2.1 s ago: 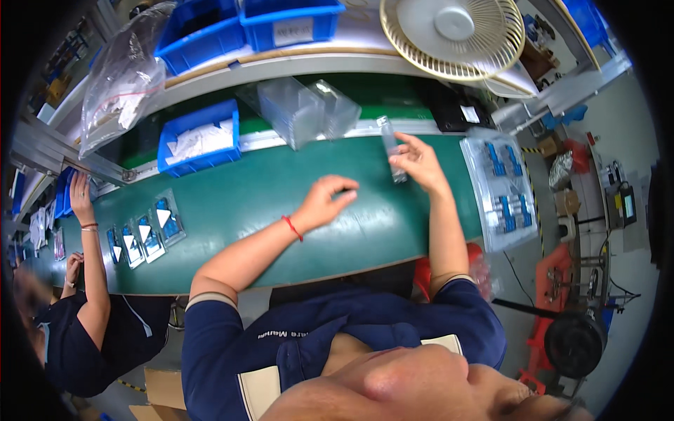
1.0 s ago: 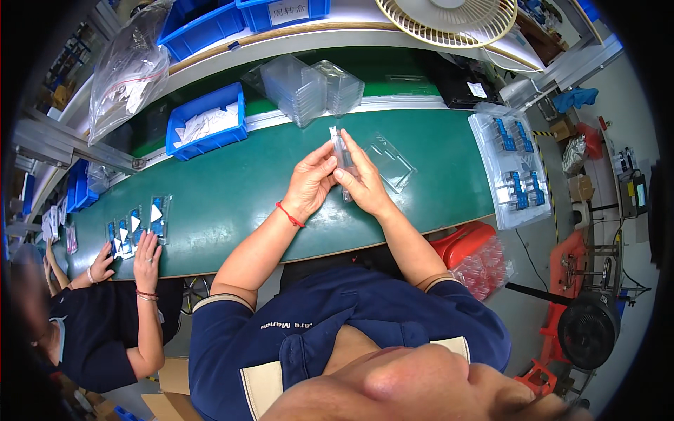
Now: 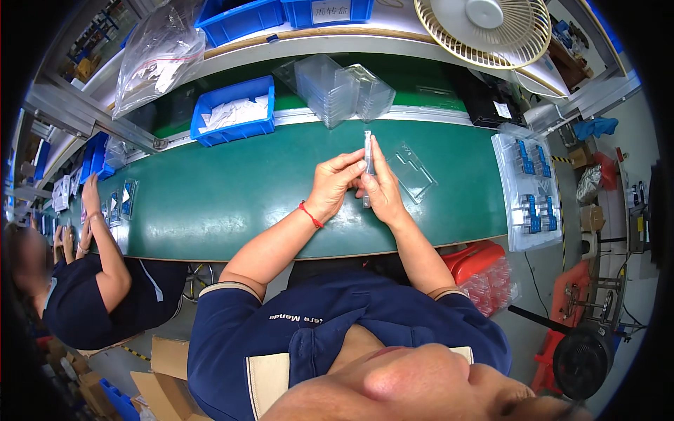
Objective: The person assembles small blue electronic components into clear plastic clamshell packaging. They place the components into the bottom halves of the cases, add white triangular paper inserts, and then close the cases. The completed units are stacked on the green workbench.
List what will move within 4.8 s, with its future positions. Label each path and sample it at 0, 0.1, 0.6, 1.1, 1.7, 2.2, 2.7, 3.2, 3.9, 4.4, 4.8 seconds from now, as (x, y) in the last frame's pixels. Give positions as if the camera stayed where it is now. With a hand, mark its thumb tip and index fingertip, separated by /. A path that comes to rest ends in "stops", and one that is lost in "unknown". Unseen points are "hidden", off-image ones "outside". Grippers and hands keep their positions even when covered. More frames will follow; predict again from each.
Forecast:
small clear plastic case: (368, 165) (367, 167) (337, 171) (318, 167) stops
small clear plastic case: hidden hidden (372, 164) (358, 169) stops
small clear plastic case: (412, 173) (412, 173) (412, 173) (412, 173) (412, 173) (397, 176) (389, 173) stops
small clear plastic case: (435, 96) (435, 96) (435, 96) (435, 96) (453, 133) (423, 168) stops
left hand: (360, 162)/(365, 151) (361, 164)/(364, 153) (330, 168)/(330, 172) (300, 162)/(293, 160) (357, 215)/(359, 186) (351, 210)/(352, 188) (341, 193)/(340, 175) (342, 187)/(338, 177) (342, 187)/(338, 180) (327, 177)/(328, 174) (318, 171)/(318, 169)
right hand: (363, 175)/(375, 139) (356, 179)/(378, 134) (361, 178)/(374, 142) (410, 103)/(423, 99) (438, 143)/(448, 142) (410, 203)/(428, 180) (542, 200)/(548, 200) (544, 201)/(555, 210) (527, 199)/(541, 210) (543, 166)/(550, 181) (528, 145)/(542, 154)

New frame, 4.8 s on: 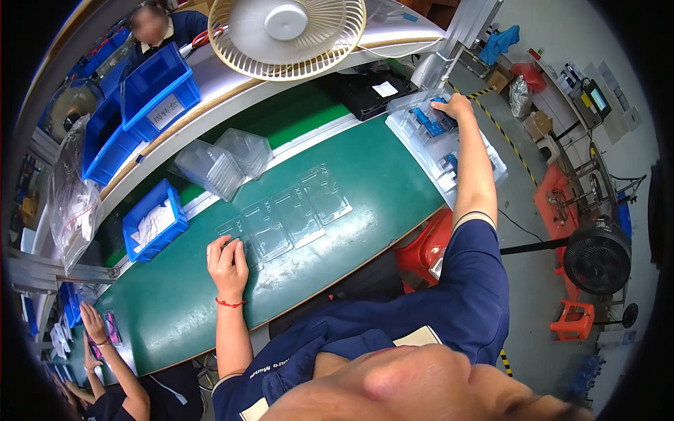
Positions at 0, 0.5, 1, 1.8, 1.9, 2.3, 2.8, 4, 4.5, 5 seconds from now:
blue L-shaped battery: hidden hidden hidden (393, 130) (333, 186) (263, 258) (231, 257) (225, 260) stops
blue L-shaped battery: hidden hidden hidden hidden hidden (240, 273) (230, 290) (253, 241) stops
blue L-shaped battery: (442, 111) (446, 113) hidden hidden hidden hidden (219, 286) (295, 215) (286, 225) (286, 225)
blue L-shaped battery: (425, 122) (425, 122) (423, 118) hidden hidden hidden (204, 298) (238, 268) (307, 200) (311, 208)
left hand: (237, 244)/(237, 242) (240, 243)/(238, 241) (243, 244)/(242, 243) (266, 241)/(263, 233) (301, 247)/(285, 214) (270, 274)/(272, 250) (237, 289)/(231, 266) (262, 259)/(245, 239) (280, 258)/(251, 225) (169, 220)/(151, 215)
right hand: (432, 105)/(451, 105) (433, 106)/(453, 102) (410, 114)/(433, 112) (380, 117)/(389, 118) (324, 170)/(328, 167) (256, 241)/(256, 241) (230, 245)/(228, 224) (296, 208)/(292, 187) (320, 183)/(316, 157) (321, 200)/(314, 179)

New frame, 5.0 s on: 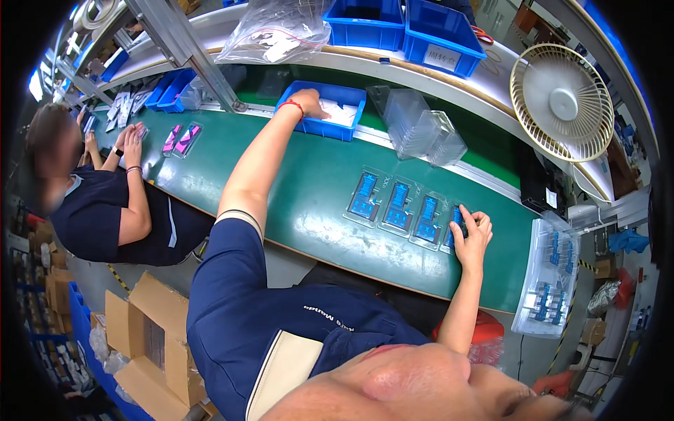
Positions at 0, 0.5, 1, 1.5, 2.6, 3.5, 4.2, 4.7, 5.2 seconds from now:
small clear plastic case: (365, 196) (365, 196) (365, 196) (365, 196) (365, 196) (308, 172) (209, 160) stops
small clear plastic case: (398, 205) (398, 205) (398, 205) (398, 205) (398, 205) (336, 184) (235, 149) stops
small clear plastic case: (429, 219) (429, 219) (429, 219) (429, 219) (429, 219) (363, 200) (297, 173) (256, 157) (256, 157)
small clear plastic case: (454, 228) (454, 228) (454, 228) (454, 228) (454, 228) (397, 205) (286, 160) stops
blue L-shaped battery: (397, 205) (397, 205) (397, 205) (397, 205) (397, 205) (336, 182) (234, 149) stops
blue L-shaped battery: (428, 219) (428, 219) (428, 219) (428, 219) (428, 219) (364, 199) (296, 173) (254, 157) (254, 157)
blue L-shaped battery: (456, 226) (455, 226) (460, 223) (460, 223) (460, 223) (402, 201) (284, 160) stops
white paper triangle: hidden (318, 95) (335, 106) (360, 191) (206, 158) stops
white paper triangle: hidden hidden hidden (341, 178) (396, 204) (340, 184) (235, 149) stops
white paper triangle: hidden hidden hidden hidden (431, 214) (363, 196) (297, 171) (254, 156) (254, 156)
white paper triangle: hidden hidden hidden hidden (409, 216) hidden hidden (282, 168) (282, 168)
large clear plastic tray: (549, 277) (549, 277) (549, 277) (549, 277) (549, 277) (549, 277) (556, 280) (559, 294) (478, 368)
left hand: (327, 119)/(313, 101) (321, 91)/(319, 90) (330, 99)/(331, 95) (341, 180)/(344, 167) (400, 216)/(406, 188) (332, 199)/(330, 171) (287, 156)/(287, 135) (383, 212)/(395, 198) (383, 198)/(391, 185)
right hand: (452, 226)/(463, 208) (452, 223)/(462, 206) (446, 202)/(456, 189) (368, 187)/(372, 182) (424, 218)/(434, 208) (362, 234)/(373, 199) (530, 271)/(543, 266) (552, 289)/(565, 282) (483, 350)/(488, 357)

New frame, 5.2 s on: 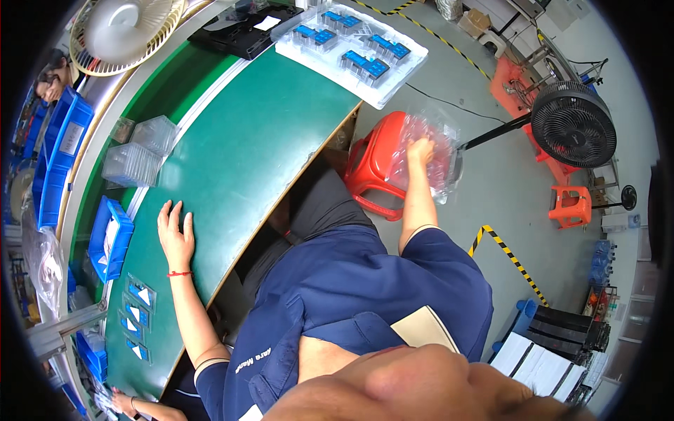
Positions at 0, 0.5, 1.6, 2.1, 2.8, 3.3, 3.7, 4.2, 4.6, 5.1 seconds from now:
large clear plastic tray: (427, 153) (424, 153) (354, 160) stops
small clear plastic case: hidden hidden hidden (168, 107) (208, 162) (258, 110) stops
small clear plastic case: hidden hidden hidden hidden hidden (164, 195) (183, 167) stops
clear plastic case half: hidden hidden hidden hidden hidden hidden (186, 188) (176, 195) (156, 216) (147, 197)
left hand: (187, 215)/(178, 203) (182, 217)/(173, 206) (201, 192)/(190, 184) (199, 199)/(191, 190) (188, 175)/(190, 179) (185, 186)/(186, 188) (182, 189)/(186, 190) (170, 198)/(172, 198) (144, 219)/(149, 221) (143, 206)/(135, 214)
right hand: (411, 140)/(422, 137) (392, 149)/(404, 143) (167, 135)/(161, 99) (166, 122)/(164, 88) (209, 167)/(208, 149) (196, 190)/(194, 157) (208, 168)/(209, 143) (192, 184)/(189, 163) (199, 191)/(189, 161) (196, 199)/(188, 166)

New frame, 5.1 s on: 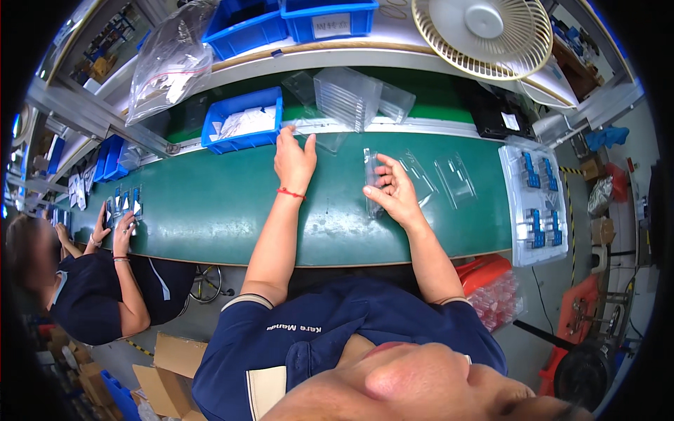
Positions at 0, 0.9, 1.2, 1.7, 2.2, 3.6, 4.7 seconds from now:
small clear plastic case: (455, 179) (455, 179) (445, 173) (427, 181) stops
small clear plastic case: (373, 183) (359, 185) stops
left hand: (306, 135)/(292, 131) (293, 189)/(294, 192) (308, 188)/(303, 172) (294, 184)/(286, 165) (284, 176)/(281, 168) (286, 180)/(288, 180) (282, 179)/(283, 178)
right hand: (363, 191)/(378, 157) (412, 174)/(435, 155) (440, 178)/(460, 164) (491, 191)/(509, 187) (550, 213)/(557, 230) (525, 205)/(542, 221) (537, 159)/(553, 168)

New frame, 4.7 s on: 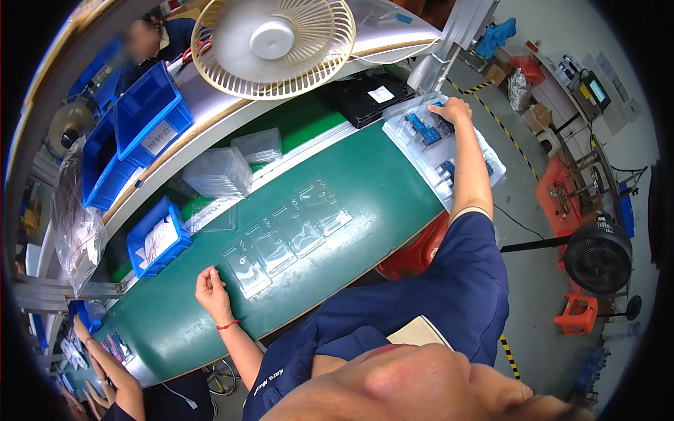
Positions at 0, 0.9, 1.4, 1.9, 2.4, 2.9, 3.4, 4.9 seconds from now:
blue L-shaped battery: hidden hidden (340, 183) (233, 282) (206, 299) stops
blue L-shaped battery: hidden hidden hidden (222, 316) (222, 310) (243, 270) (235, 285) (235, 285)
blue L-shaped battery: (441, 116) hidden hidden (236, 297) (243, 289) (250, 278) (304, 216) (291, 231)
blue L-shaped battery: (423, 128) (422, 128) (336, 202) (222, 304) (228, 297) (232, 292) (250, 277) (316, 217)
left hand: (213, 270)/(213, 268) (216, 269)/(217, 267) (277, 264)/(261, 242) (254, 299)/(242, 276) (260, 294)/(248, 277) (258, 287)/(246, 267) (268, 274)/(249, 256) (162, 221)/(152, 216)
right hand: (429, 109)/(450, 106) (405, 121)/(432, 114) (340, 153)/(344, 154) (238, 240)/(242, 239) (244, 280)/(233, 261) (265, 239)/(259, 221) (296, 216)/(290, 199) (321, 214)/(322, 196)

